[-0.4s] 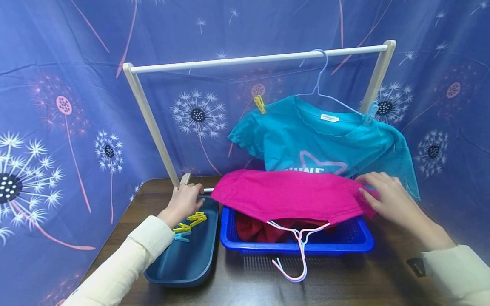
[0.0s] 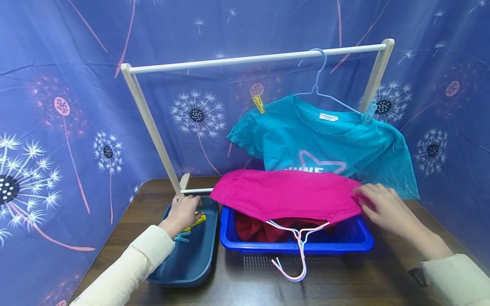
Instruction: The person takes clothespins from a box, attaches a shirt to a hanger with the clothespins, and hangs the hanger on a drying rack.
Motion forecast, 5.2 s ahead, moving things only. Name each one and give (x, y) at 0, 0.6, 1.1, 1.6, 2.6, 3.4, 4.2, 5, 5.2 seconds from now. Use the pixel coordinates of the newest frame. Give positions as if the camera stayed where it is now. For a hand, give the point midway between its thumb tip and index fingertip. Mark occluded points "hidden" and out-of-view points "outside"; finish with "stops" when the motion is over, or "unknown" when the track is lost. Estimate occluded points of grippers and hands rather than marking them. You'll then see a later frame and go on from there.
magenta T-shirt on pink hanger: (296, 196) (296, 196) (295, 196) (295, 196) (295, 192) (295, 188) (296, 181) stops
yellow clothespin: (200, 221) (200, 221) (200, 220) (200, 220) (200, 222) (200, 221) (198, 220) (194, 214) (194, 209)
left hand: (203, 212) (199, 220) (195, 221) (195, 220) (196, 224) (196, 221) (195, 223) (193, 218) (193, 213)
right hand: (365, 201) (367, 208) (368, 211) (371, 210) (372, 207) (372, 200) (371, 189) (368, 181) (368, 180)

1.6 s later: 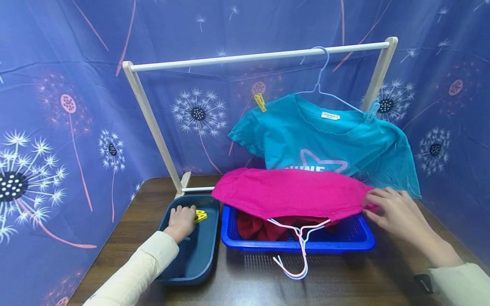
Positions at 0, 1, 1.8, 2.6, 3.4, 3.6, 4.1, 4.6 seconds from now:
magenta T-shirt on pink hanger: (296, 195) (296, 192) (296, 187) (297, 180) stops
yellow clothespin: (201, 218) (202, 220) (202, 220) (200, 219) (196, 213) (195, 207) (198, 188) (201, 172)
left hand: (197, 218) (197, 222) (197, 220) (197, 221) (195, 216) (195, 211) (197, 189) (199, 173)
right hand: (372, 209) (373, 206) (374, 200) (372, 189) (369, 180) (369, 179) stops

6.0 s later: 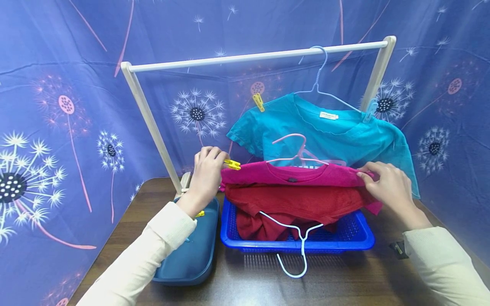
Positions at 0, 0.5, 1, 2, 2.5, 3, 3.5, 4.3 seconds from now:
left hand: (230, 162) (234, 162) (239, 164) (221, 175) (209, 194) (203, 210) (196, 213) (196, 214)

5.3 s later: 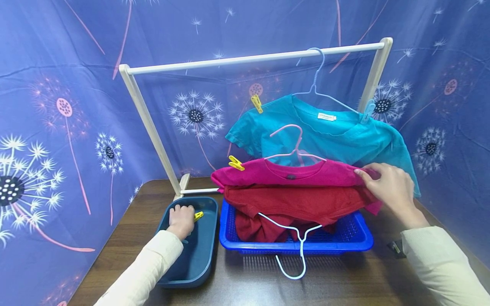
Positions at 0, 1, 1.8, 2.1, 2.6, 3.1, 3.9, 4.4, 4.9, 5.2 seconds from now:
magenta T-shirt on pink hanger: (294, 175) (294, 175) (294, 175) (294, 175) (294, 175) (294, 175) (294, 175) (295, 175) (302, 174) (319, 175)
yellow clothespin: (198, 216) (196, 212) (197, 190) (201, 185) (212, 180) (226, 182) (260, 184) (276, 183) (297, 181) (313, 178)
left hand: (193, 222) (194, 214) (195, 193) (199, 188) (211, 183) (226, 186) (261, 185) (279, 185) (301, 182) (316, 179)

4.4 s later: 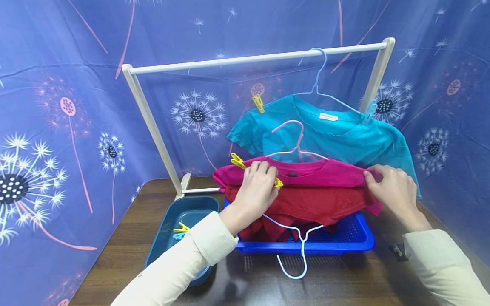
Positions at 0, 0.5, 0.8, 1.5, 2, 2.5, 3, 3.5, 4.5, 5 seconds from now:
magenta T-shirt on pink hanger: (296, 175) (303, 174) (320, 174) (284, 173) (288, 173) (292, 174) (293, 174) (293, 175) (276, 173) (302, 176)
yellow clothespin: (278, 183) (299, 180) (314, 178) (331, 168) hidden hidden hidden hidden (341, 161) (341, 161)
left hand: (280, 185) (303, 182) (318, 178) (336, 168) (343, 153) (350, 155) (356, 159) (358, 162) (334, 166) (303, 171)

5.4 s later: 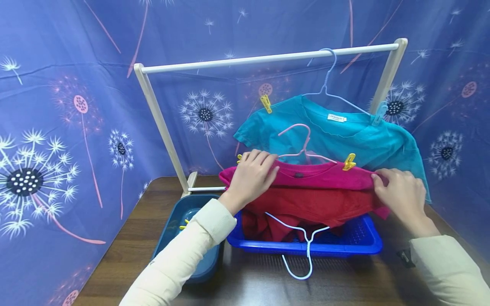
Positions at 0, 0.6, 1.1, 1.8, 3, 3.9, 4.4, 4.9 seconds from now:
magenta T-shirt on pink hanger: (302, 177) (301, 176) (302, 175) (302, 175) (298, 162) (297, 148) (296, 142) (296, 141)
yellow clothespin: (240, 158) (244, 162) (244, 162) (244, 163) (239, 141) (235, 115) (235, 105) (236, 104)
yellow clothespin: (349, 162) (349, 163) (349, 162) (349, 162) (349, 139) (348, 109) (348, 98) (347, 97)
left hand: (282, 162) (243, 158) (232, 168) (231, 172) (224, 153) (219, 128) (219, 118) (220, 118)
right hand: (385, 173) (385, 174) (384, 173) (383, 173) (386, 155) (390, 127) (393, 117) (393, 114)

